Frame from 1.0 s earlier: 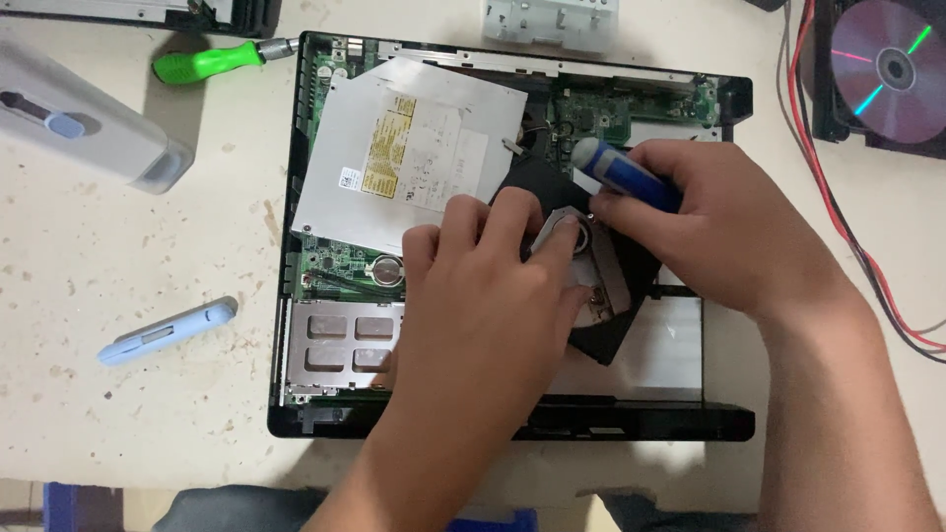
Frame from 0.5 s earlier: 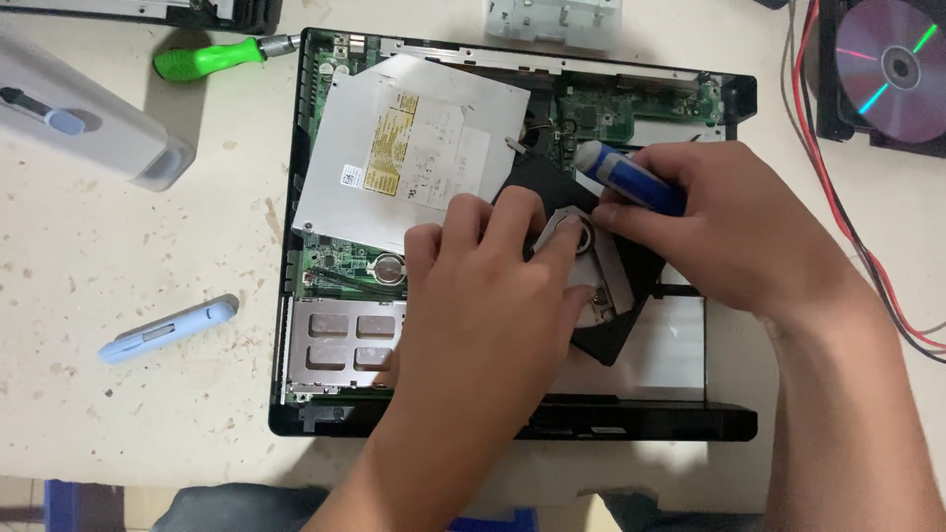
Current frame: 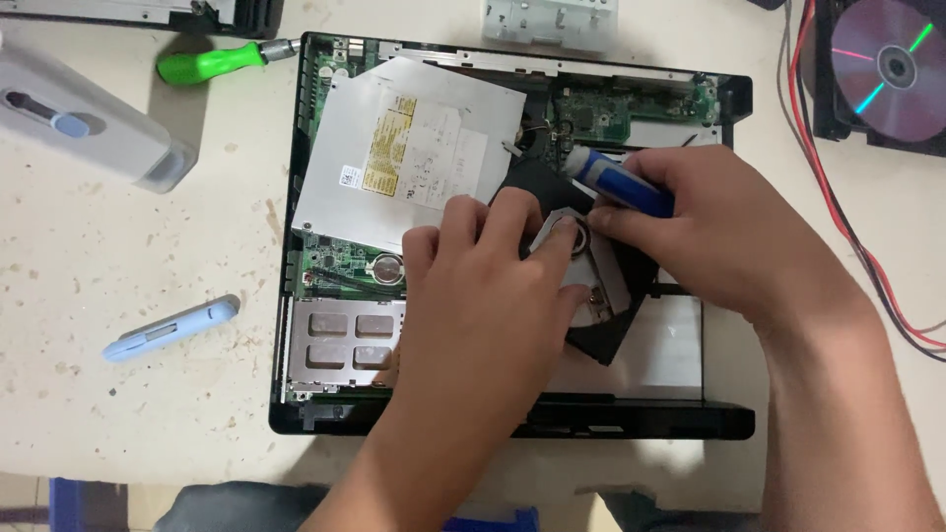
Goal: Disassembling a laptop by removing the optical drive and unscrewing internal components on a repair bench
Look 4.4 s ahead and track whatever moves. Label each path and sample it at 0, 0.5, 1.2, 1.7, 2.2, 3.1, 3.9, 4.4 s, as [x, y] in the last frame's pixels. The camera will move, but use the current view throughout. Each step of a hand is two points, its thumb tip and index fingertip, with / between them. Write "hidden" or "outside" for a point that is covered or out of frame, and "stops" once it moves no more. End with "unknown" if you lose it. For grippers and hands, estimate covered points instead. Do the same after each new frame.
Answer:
blue-handled screwdriver: [633, 186] [634, 182] [639, 180] [634, 182] [640, 180] [802, 155] [743, 164] [738, 162]
left hand: [578, 292]/[568, 235] [580, 294]/[569, 227] [577, 292]/[570, 224] [578, 295]/[566, 235] [576, 296]/[571, 225] [572, 286]/[587, 231] [562, 295]/[554, 258] [567, 292]/[560, 247]
right hand: [593, 215]/[629, 241] [594, 212]/[639, 238] [599, 206]/[643, 239] [588, 211]/[628, 238] [592, 208]/[642, 239] [844, 41]/[815, 92] [817, 36]/[812, 76] [798, 40]/[798, 94]

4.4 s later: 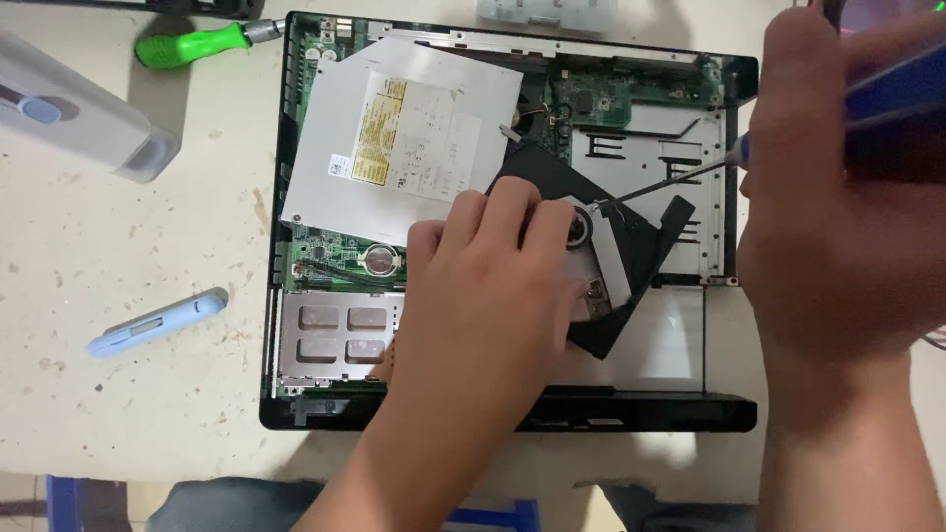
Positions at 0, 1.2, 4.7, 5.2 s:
left hand: [565, 285]/[558, 240] [549, 267]/[576, 213] [576, 285]/[570, 206] [576, 285]/[572, 206]

